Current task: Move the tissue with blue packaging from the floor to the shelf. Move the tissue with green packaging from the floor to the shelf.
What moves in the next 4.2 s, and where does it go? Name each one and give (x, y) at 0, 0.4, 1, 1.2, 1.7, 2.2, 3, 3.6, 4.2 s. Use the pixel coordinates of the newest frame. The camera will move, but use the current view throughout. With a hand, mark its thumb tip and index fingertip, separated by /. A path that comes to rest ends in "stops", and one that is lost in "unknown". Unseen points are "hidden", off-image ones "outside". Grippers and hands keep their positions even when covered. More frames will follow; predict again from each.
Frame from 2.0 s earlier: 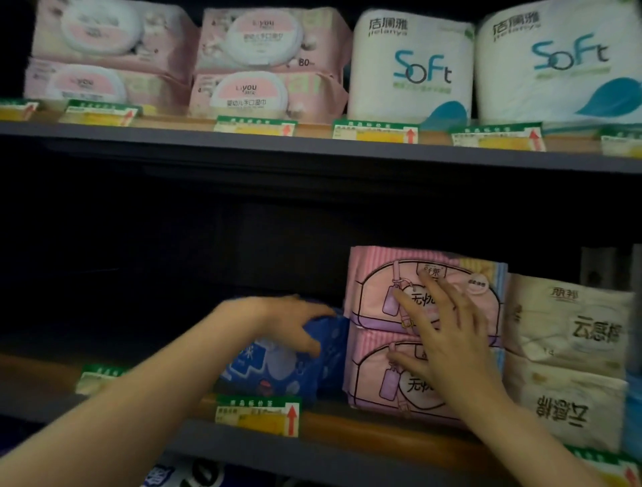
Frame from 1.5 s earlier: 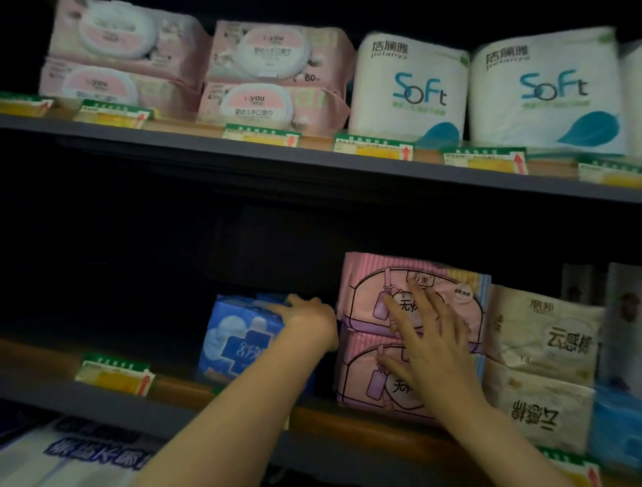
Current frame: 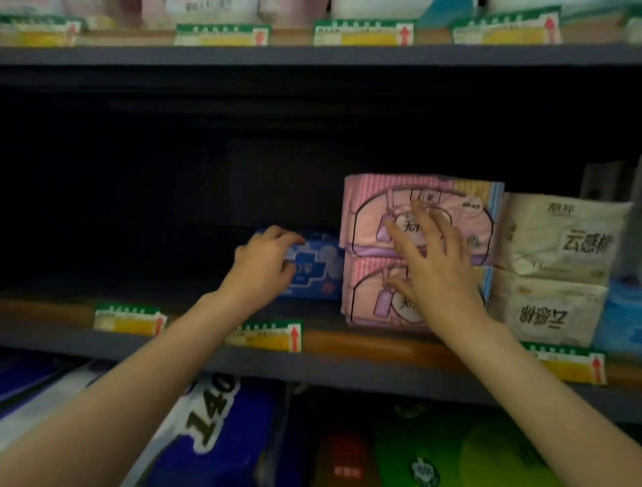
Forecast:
blue tissue pack: hidden hidden outside outside outside outside (290, 281) hidden hidden
left hand: (289, 260)/(303, 236) outside/(279, 453) outside outside outside outside/(222, 430) (165, 318)/(180, 285) outside outside
right hand: (394, 283)/(396, 221) (374, 401)/(373, 353) outside outside outside outside/(268, 437) (322, 280)/(286, 265) outside outside

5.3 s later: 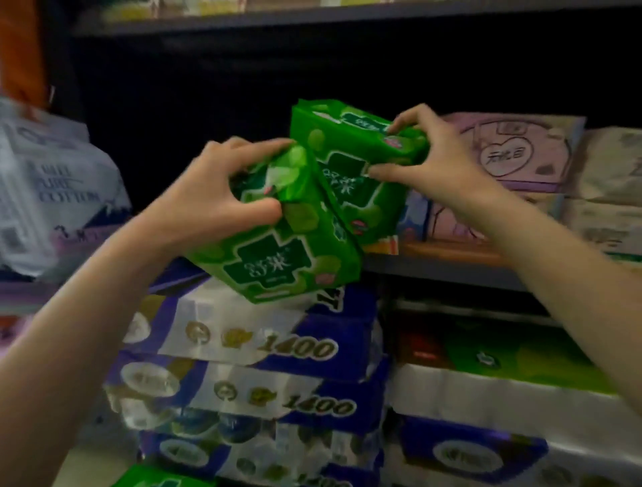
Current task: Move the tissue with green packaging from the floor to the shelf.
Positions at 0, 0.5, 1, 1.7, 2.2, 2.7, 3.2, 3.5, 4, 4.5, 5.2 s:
blue tissue pack: (413, 215) (413, 215) (413, 215) (375, 193) (374, 197) (378, 205) (384, 211) stops
green tissue pack: (353, 171) (315, 195) (334, 184) hidden hidden hidden hidden hidden (312, 188) (321, 178) (327, 178)
green tissue pack: (276, 231) (255, 172) (288, 187) (312, 187) (308, 185) (307, 188) (303, 186) (267, 184) (258, 186) (284, 189) (287, 188)
left hand: (278, 203)/(298, 133) (283, 154)/(295, 121) (306, 195)/(322, 158) (319, 197)/(336, 162) (310, 195)/(310, 158) (338, 192)/(334, 163) (309, 189)/(319, 160) (282, 187)/(282, 167) (281, 187)/(277, 165) (305, 190)/(310, 166) (303, 201)/(318, 157)
right hand: (362, 171)/(387, 133) (335, 166)/(321, 152) (355, 212)/(350, 170) (362, 217)/(343, 171) (335, 211)/(340, 174) (335, 212)/(343, 174) (329, 174)/(343, 148) (297, 173)/(295, 174) (321, 156)/(316, 159) (335, 166)/(331, 165) (343, 219)/(345, 171)

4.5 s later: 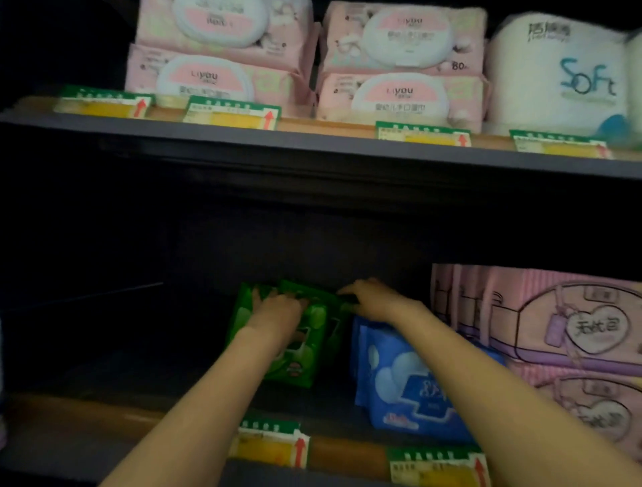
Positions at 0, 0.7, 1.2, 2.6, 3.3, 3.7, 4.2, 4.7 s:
green tissue pack: (326, 316) (343, 325) (343, 325) hidden hidden hidden hidden hidden
green tissue pack: (279, 336) (285, 338) (302, 339) hidden hidden hidden outside hidden
left hand: (305, 334)/(310, 297) (304, 353)/(323, 289) (326, 308)/(330, 305) unknown
right hand: (345, 302)/(337, 297) (374, 397)/(363, 313) (375, 398)/(362, 314) unknown

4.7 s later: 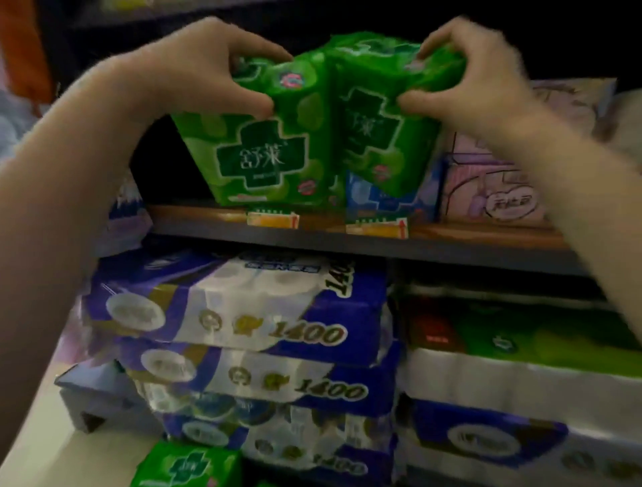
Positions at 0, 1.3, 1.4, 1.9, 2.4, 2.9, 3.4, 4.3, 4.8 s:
green tissue pack: (386, 115) (310, 108) (309, 109) (314, 107) (317, 109) (274, 121) stops
green tissue pack: (261, 136) (271, 113) (274, 109) (189, 133) stops
left hand: (268, 107)/(291, 48) (305, 182)/(305, 164) (305, 179)/(304, 160) (306, 165)/(310, 134) (298, 164)/(307, 135) (260, 194)/(264, 155) outside outside outside
right hand: (395, 97)/(413, 52) (323, 141)/(311, 86) (323, 140)/(311, 90) (304, 128)/(305, 139) (306, 137)/(307, 137) (297, 186)/(297, 168) outside outside outside

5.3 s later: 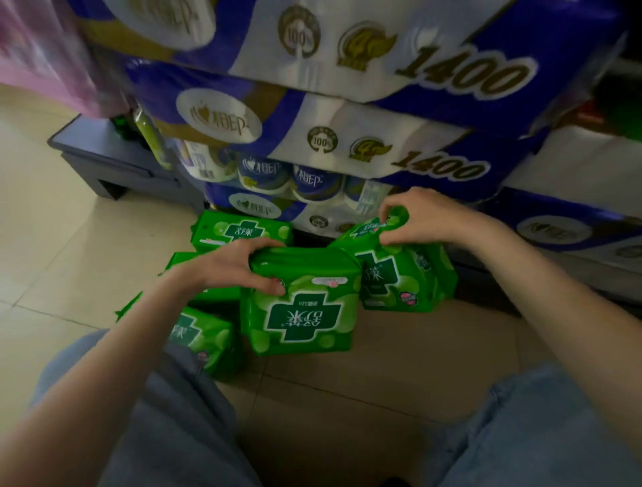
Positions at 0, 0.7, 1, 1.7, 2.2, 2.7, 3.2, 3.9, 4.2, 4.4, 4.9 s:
green tissue pack: (303, 301) hidden hidden hidden hidden hidden hidden outside stops

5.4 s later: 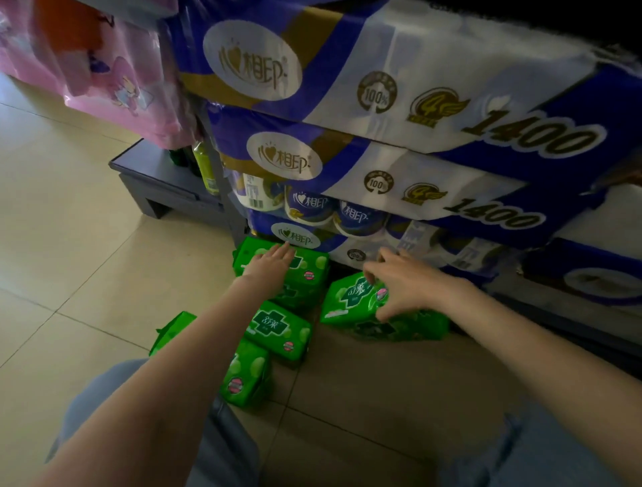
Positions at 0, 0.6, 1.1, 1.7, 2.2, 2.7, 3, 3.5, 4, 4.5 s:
green tissue pack: (379, 309) (456, 265) hidden outside hidden hidden hidden hidden hidden hidden
green tissue pack: (284, 267) (313, 284) hidden hidden outside outside outside outside outside outside
left hand: (278, 280)/(293, 240) (312, 297)/(326, 244) unknown
right hand: (370, 316)/(366, 282) (403, 233)/(416, 206) unknown

